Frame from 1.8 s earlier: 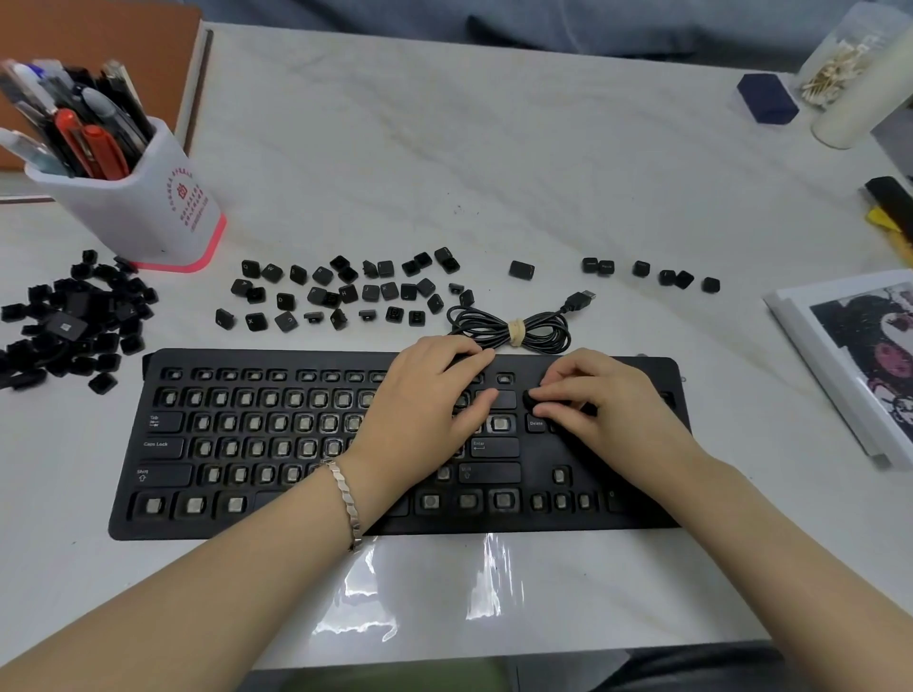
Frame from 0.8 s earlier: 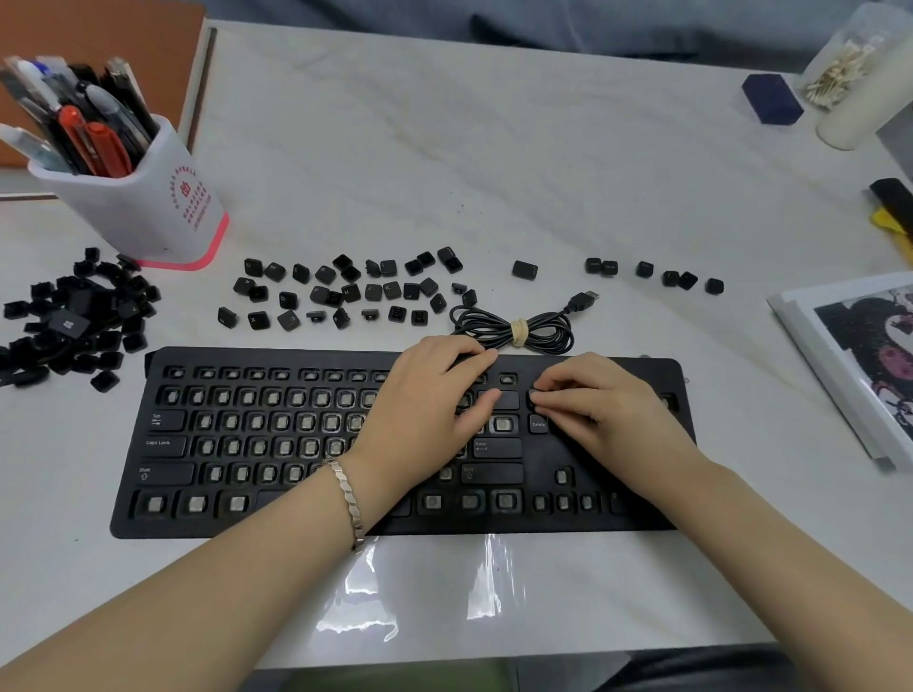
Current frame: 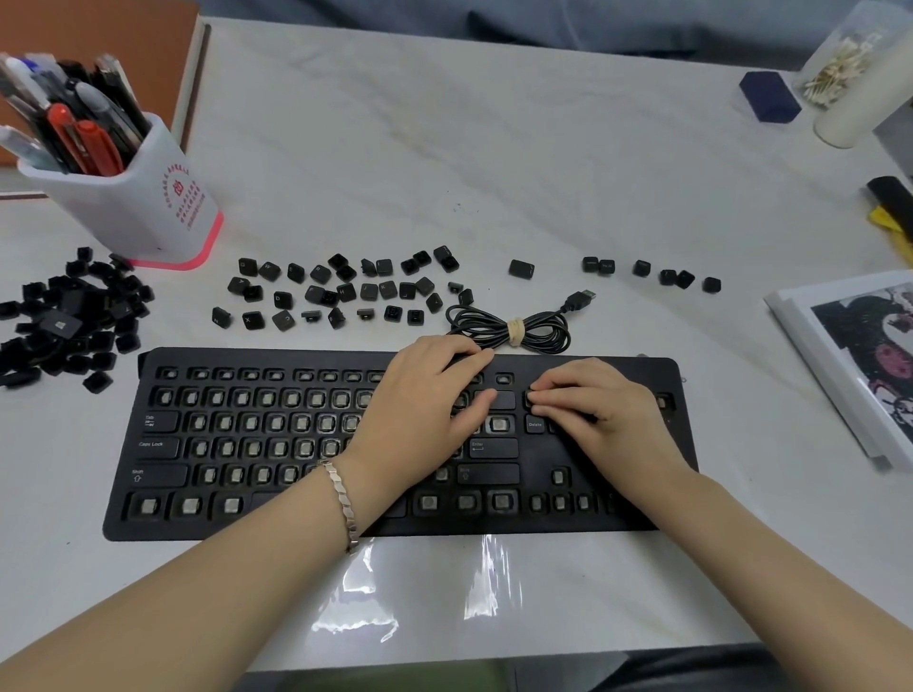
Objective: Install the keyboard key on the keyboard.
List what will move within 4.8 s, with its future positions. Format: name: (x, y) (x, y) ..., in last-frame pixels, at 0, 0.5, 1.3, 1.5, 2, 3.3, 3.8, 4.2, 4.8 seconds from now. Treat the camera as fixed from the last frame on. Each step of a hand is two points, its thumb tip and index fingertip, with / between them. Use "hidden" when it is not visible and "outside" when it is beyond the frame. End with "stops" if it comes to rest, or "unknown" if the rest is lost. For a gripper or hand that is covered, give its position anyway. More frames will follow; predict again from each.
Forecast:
small black keycap: (589, 264) (589, 264) (589, 264) (589, 264) (596, 278) (556, 399) stops
right hand: (534, 399)/(523, 392) (535, 402)/(524, 392) (605, 284)/(592, 271) (599, 263)/(594, 238) (584, 288)/(581, 265) (548, 410)/(539, 389) (547, 402)/(544, 388) (547, 393)/(546, 384) (618, 266)/(596, 243)

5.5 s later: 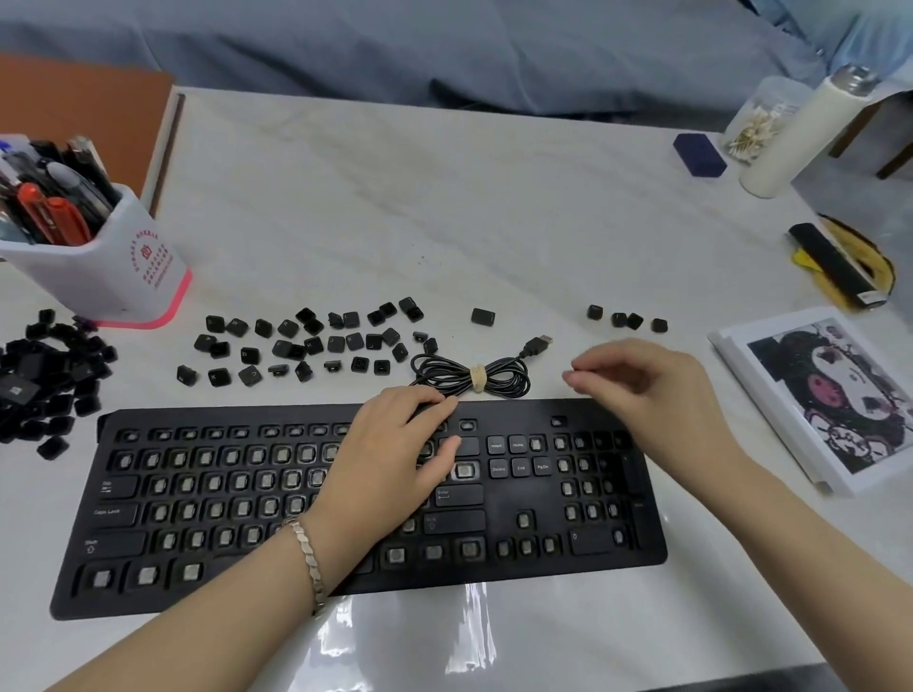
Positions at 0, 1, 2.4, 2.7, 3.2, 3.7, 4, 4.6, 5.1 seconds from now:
wide black keycap: (484, 317) (484, 317) (484, 317) (484, 317) (484, 317) (498, 317) (556, 439) (484, 458) (467, 471)
left hand: (455, 433)/(449, 401) (455, 433)/(449, 401) (454, 433)/(450, 400) (455, 433)/(451, 401) (444, 437)/(448, 406) (444, 439)/(447, 409) (442, 441)/(446, 412) (435, 443)/(443, 414) (435, 424)/(446, 410)
right hand: (562, 379)/(570, 372) (542, 453)/(535, 425) (529, 438)/(526, 431) (532, 438)/(533, 430) (504, 305)/(501, 286) (489, 326)/(489, 309) (539, 451)/(538, 438) (483, 467)/(470, 447) (463, 475)/(460, 457)

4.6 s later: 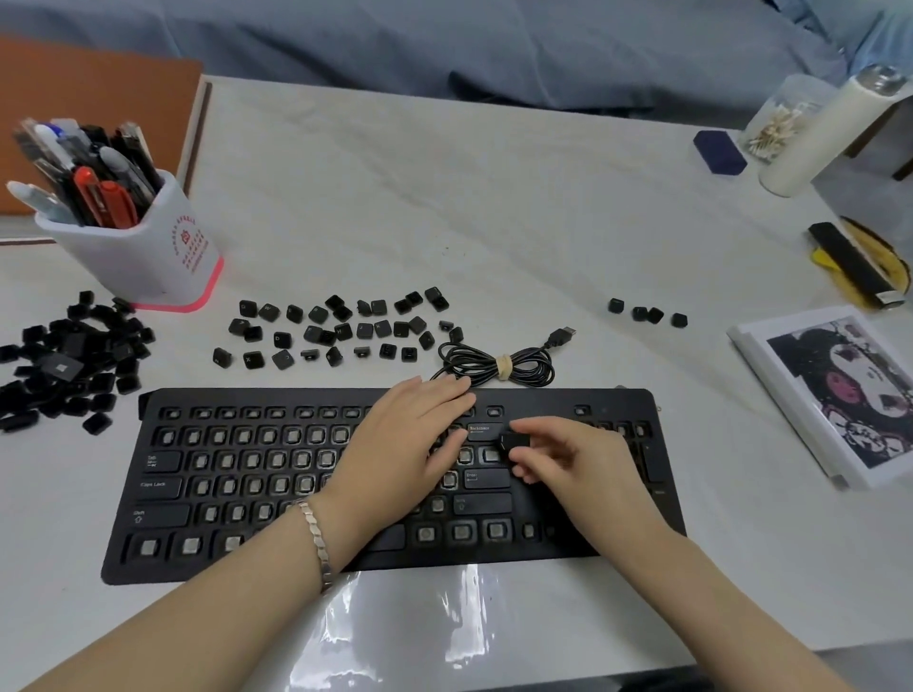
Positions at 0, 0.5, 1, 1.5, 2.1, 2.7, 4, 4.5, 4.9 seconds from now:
wide black keycap: (514, 442) (496, 455) (491, 454) (488, 455) (503, 439) (493, 451) stops
left hand: (464, 428)/(470, 400) (464, 409)/(473, 397) (467, 413)/(476, 395) (465, 415)/(475, 394) (466, 418)/(473, 396) (466, 418)/(473, 396) (503, 447)/(485, 392) (499, 439)/(493, 378) (502, 411)/(493, 396)
right hand: (511, 452)/(500, 432) (494, 458)/(488, 442) (487, 456)/(486, 433) (491, 448)/(485, 432) (506, 441)/(506, 432) (499, 445)/(505, 436) (485, 444)/(493, 422) (495, 440)/(527, 367) (642, 310)/(638, 288)

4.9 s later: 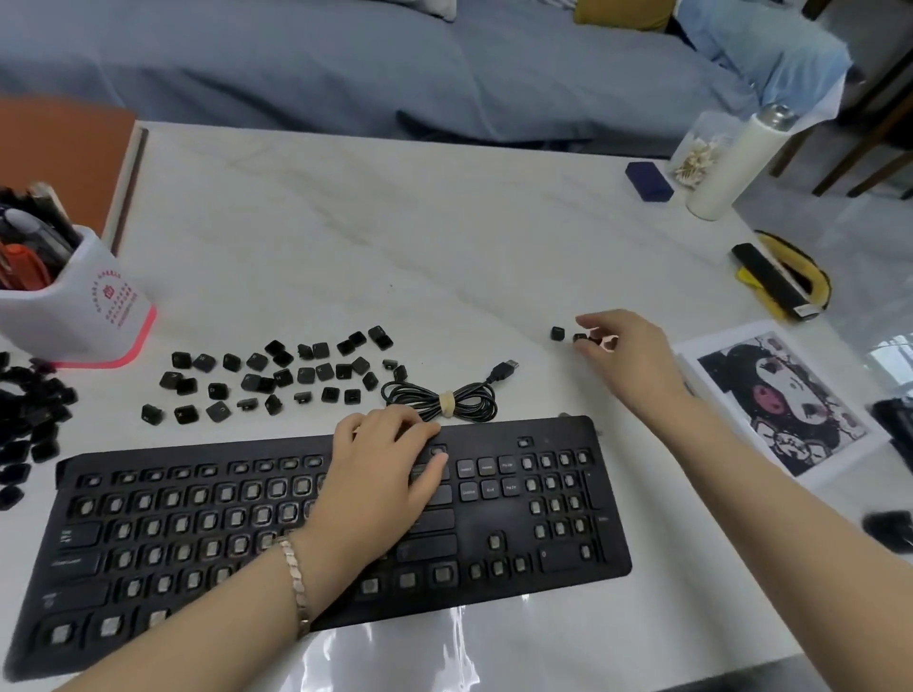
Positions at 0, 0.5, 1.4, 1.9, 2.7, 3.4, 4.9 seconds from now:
small black keycap: (558, 334) (554, 340) (532, 453) (532, 461) stops
small black keycap: (579, 338) (579, 338) (579, 338) (579, 338) (579, 338) (579, 338) (553, 456)
left hand: (442, 451)/(437, 434) (439, 445)/(441, 431) (489, 492)/(478, 442) stops
right hand: (578, 339)/(573, 318) (553, 337)/(546, 325) (529, 465)/(524, 444) (528, 471)/(518, 453) (538, 471)/(529, 438) (531, 462)/(523, 455) (539, 469)/(542, 452)

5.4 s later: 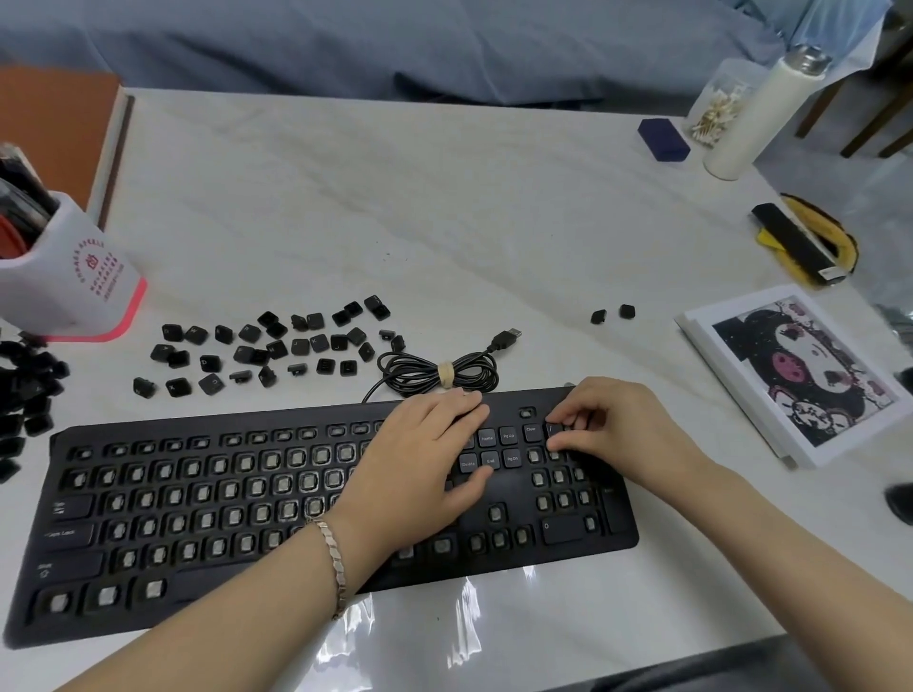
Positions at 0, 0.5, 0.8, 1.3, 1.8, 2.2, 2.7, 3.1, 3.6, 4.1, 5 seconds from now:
small black keycap: (598, 317) (598, 317) (598, 317) (598, 317) (598, 340) (607, 359) (566, 435) (558, 454) (584, 431) (578, 430) (573, 429)
left hand: (489, 461)/(480, 412) (489, 460)/(480, 411) (488, 459)/(479, 410) (489, 461)/(480, 412) (489, 462)/(481, 409) (491, 466)/(480, 411) (491, 486)/(478, 417) stops
right hand: (542, 445)/(544, 424) (554, 428)/(548, 424) (558, 439)/(552, 415) (618, 329)/(611, 293) (590, 339)/(585, 339) (591, 340)/(579, 332) (550, 433)/(551, 423) (533, 475)/(540, 445) (573, 442)/(564, 411) (567, 444)/(563, 416) (575, 435)/(559, 413)

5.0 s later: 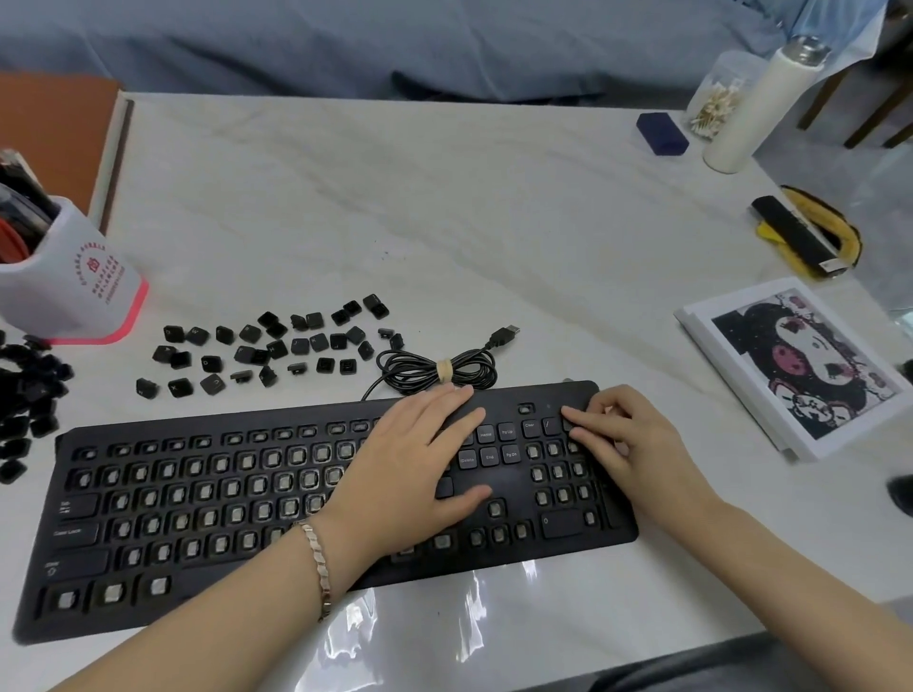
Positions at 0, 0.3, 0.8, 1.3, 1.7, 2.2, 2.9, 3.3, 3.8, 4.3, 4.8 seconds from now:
small black keycap: hidden hidden hidden hidden hidden (570, 418) (599, 424) (606, 418) (594, 420) stops
right hand: (573, 430)/(557, 409) (576, 428)/(566, 414) (574, 428)/(562, 409) (576, 437)/(567, 418) (577, 422)/(553, 389) (544, 431)/(547, 397) (587, 441)/(579, 413) (591, 427)/(597, 407) (587, 434)/(590, 412) stops

